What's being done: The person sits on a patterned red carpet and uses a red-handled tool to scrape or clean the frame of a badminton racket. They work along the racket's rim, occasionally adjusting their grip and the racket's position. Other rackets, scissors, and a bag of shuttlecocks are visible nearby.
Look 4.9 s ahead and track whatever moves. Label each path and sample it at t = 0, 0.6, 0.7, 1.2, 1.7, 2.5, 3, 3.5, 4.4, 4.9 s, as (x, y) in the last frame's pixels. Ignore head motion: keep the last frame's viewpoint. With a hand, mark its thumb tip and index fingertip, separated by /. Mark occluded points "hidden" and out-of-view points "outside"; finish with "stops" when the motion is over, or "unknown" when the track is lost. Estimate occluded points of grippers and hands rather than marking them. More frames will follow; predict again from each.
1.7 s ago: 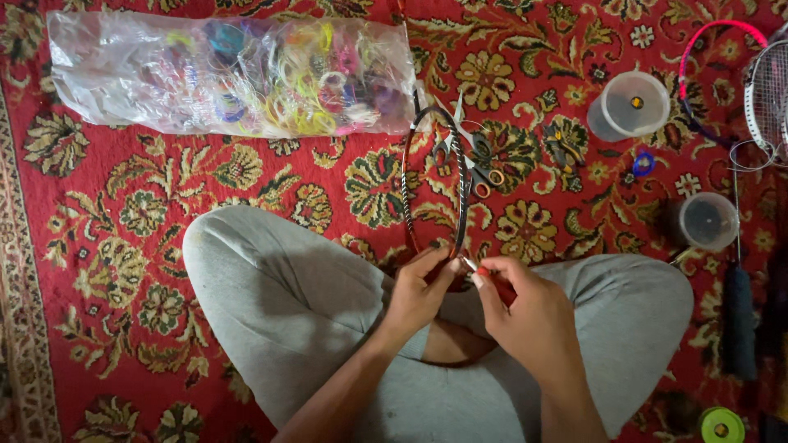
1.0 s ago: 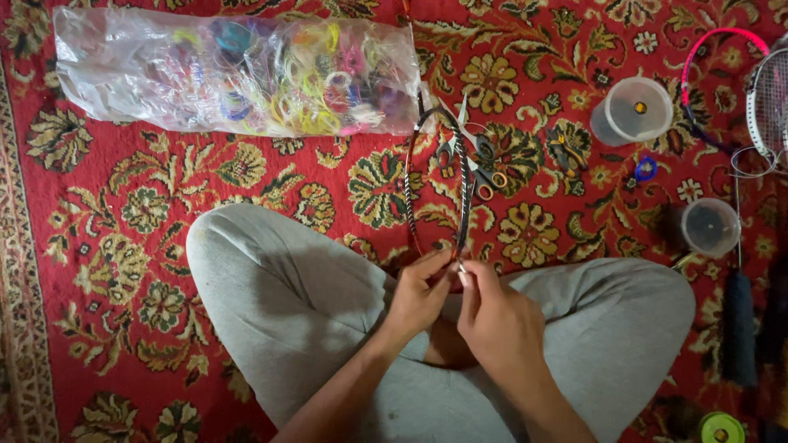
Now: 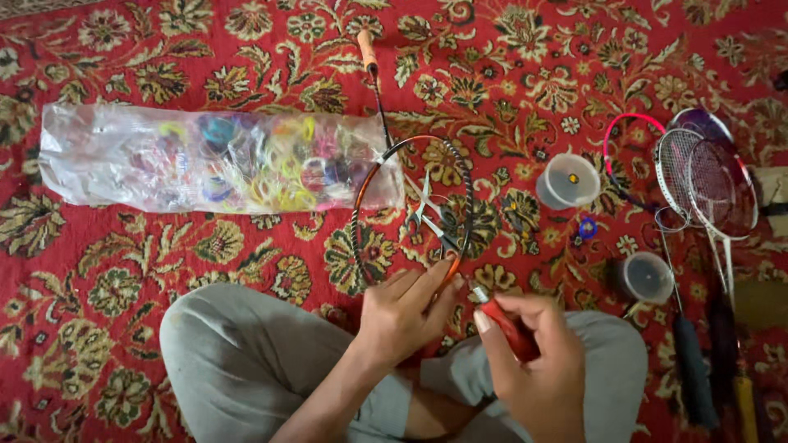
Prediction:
unstrung black and orange badminton racket: (392, 150) (389, 160) (389, 161) (395, 166) (396, 164) (390, 162) (390, 166) (390, 167) (387, 164) (395, 168)
red-handled awl tool: (504, 322) (485, 334) (485, 334) (467, 338) (475, 325) (501, 353) (487, 345) (476, 345) (483, 347) (473, 347)
left hand: (456, 283)/(451, 266) (441, 293)/(442, 272) (442, 296)/(444, 275) (442, 299)/(451, 280) (457, 299)/(460, 273) (455, 298)/(449, 280) (453, 298)/(452, 278) (449, 300)/(452, 288) (450, 302)/(451, 280) (442, 308)/(462, 288)
right hand: (482, 321)/(497, 302) (465, 329)/(475, 316) (464, 329)/(473, 317) (465, 330)/(457, 313) (474, 340)/(457, 318) (486, 342)/(497, 323) (470, 336)/(478, 322) (463, 337)/(464, 313) (468, 340)/(478, 326) (467, 340)/(460, 323)

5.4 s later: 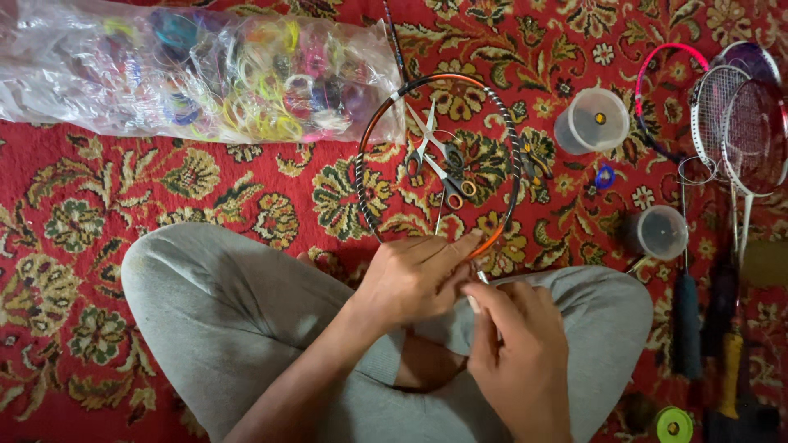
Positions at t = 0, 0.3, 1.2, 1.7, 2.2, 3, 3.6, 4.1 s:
unstrung black and orange badminton racket: (406, 87) (403, 82) (409, 83) (410, 72) (414, 74) (413, 76) (416, 73) (424, 74)
red-handled awl tool: (491, 299) (517, 318) (492, 307) (520, 317) (510, 309) (507, 306) (523, 319) (502, 309)
left hand: (468, 261)/(478, 233) (480, 259)/(474, 231) (467, 252)/(473, 246) (478, 251)/(472, 233) (476, 252)/(476, 232) (476, 255)/(485, 236) (486, 258)/(481, 237) (483, 255)/(488, 240)
right hand: (481, 304)/(468, 285) (494, 309)/(513, 287) (477, 294)/(486, 271) (491, 307)/(518, 289) (492, 298)/(511, 280) (486, 290)/(503, 284) (503, 308)/(515, 279) (486, 303)/(496, 276)

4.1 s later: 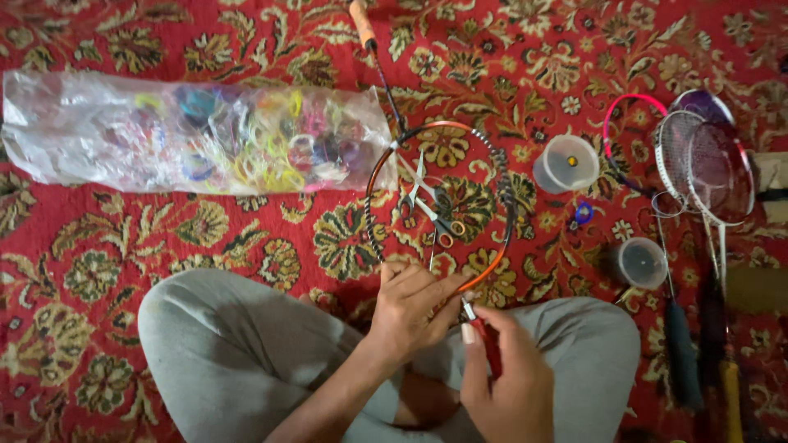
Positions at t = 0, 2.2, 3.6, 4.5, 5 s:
unstrung black and orange badminton racket: (404, 137) (404, 134) (428, 153) (421, 151) (421, 156)
red-handled awl tool: (484, 338) hidden (482, 329) (507, 346) (501, 344)
left hand: (465, 289)/(467, 275) (413, 257)/(417, 247) (457, 305)/(464, 294) (448, 308)/(449, 276) (451, 310)/(453, 283)

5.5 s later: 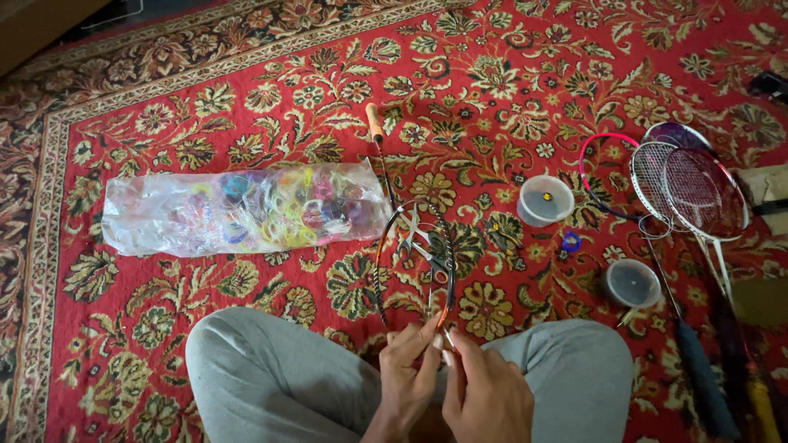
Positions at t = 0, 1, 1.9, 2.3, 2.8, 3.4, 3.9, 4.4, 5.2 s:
unstrung black and orange badminton racket: (396, 213) (382, 209) (409, 210) (412, 210) (415, 211) (417, 213) (408, 210) stops
red-handled awl tool: (454, 354) (469, 363) (474, 382) (481, 382) (483, 384) (465, 373) (474, 370) (469, 378) (478, 375)
left hand: (437, 335)/(441, 316) (417, 330)/(418, 309) (431, 334)/(431, 324) (440, 334)/(437, 327) (444, 336)/(442, 329) (446, 343)/(447, 330) (429, 328)/(423, 313) (434, 338)/(433, 327) (427, 331)/(426, 315)
right hand: (450, 356)/(453, 331) (452, 357)/(461, 342) (455, 363)/(465, 356) (463, 365)/(469, 361) (466, 363)/(469, 361) (456, 373)/(458, 342) (455, 359)/(460, 342) (450, 367)/(458, 345) (463, 363)/(459, 341)

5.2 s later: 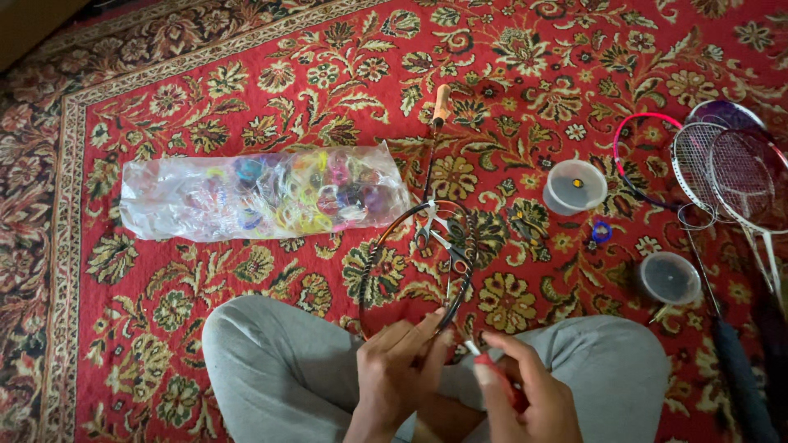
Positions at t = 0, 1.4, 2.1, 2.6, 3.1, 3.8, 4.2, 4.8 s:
red-handled awl tool: (499, 378) hidden (498, 364) (491, 367) (470, 372) (483, 369) stops
left hand: (445, 330)/(444, 313) (439, 332)/(443, 310) (449, 326)/(445, 312) (448, 330)/(448, 319) (445, 339)/(451, 324) (434, 328)/(428, 312) (434, 332)/(433, 318) (439, 338)/(444, 320)
right hand: (483, 365)/(479, 341) (497, 331)/(496, 314) (480, 352)/(484, 335) (472, 358)/(477, 339) (465, 371)/(462, 347) (461, 364)/(467, 346) (460, 366)/(463, 346) (459, 361)/(460, 359)

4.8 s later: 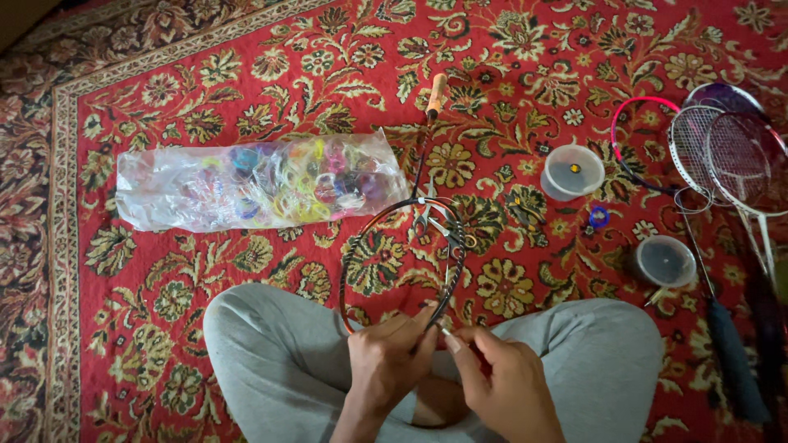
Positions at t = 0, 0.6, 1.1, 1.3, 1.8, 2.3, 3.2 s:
unstrung black and orange badminton racket: (414, 201) (401, 199) (404, 203) (403, 202) (394, 201) stops
red-handled awl tool: (470, 352) (475, 347) (464, 354) (464, 350) (473, 339) (457, 342) (453, 347)
left hand: (432, 323)/(437, 306) (428, 309)/(418, 295) (426, 319)/(427, 303) (425, 319)/(427, 300) (420, 310)/(410, 296) stops
right hand: (453, 346)/(454, 344) (451, 343)/(453, 323) (449, 348)/(451, 330) (443, 343)/(460, 343) (459, 336)/(456, 315) (438, 343)/(442, 322) (439, 350)/(447, 325)

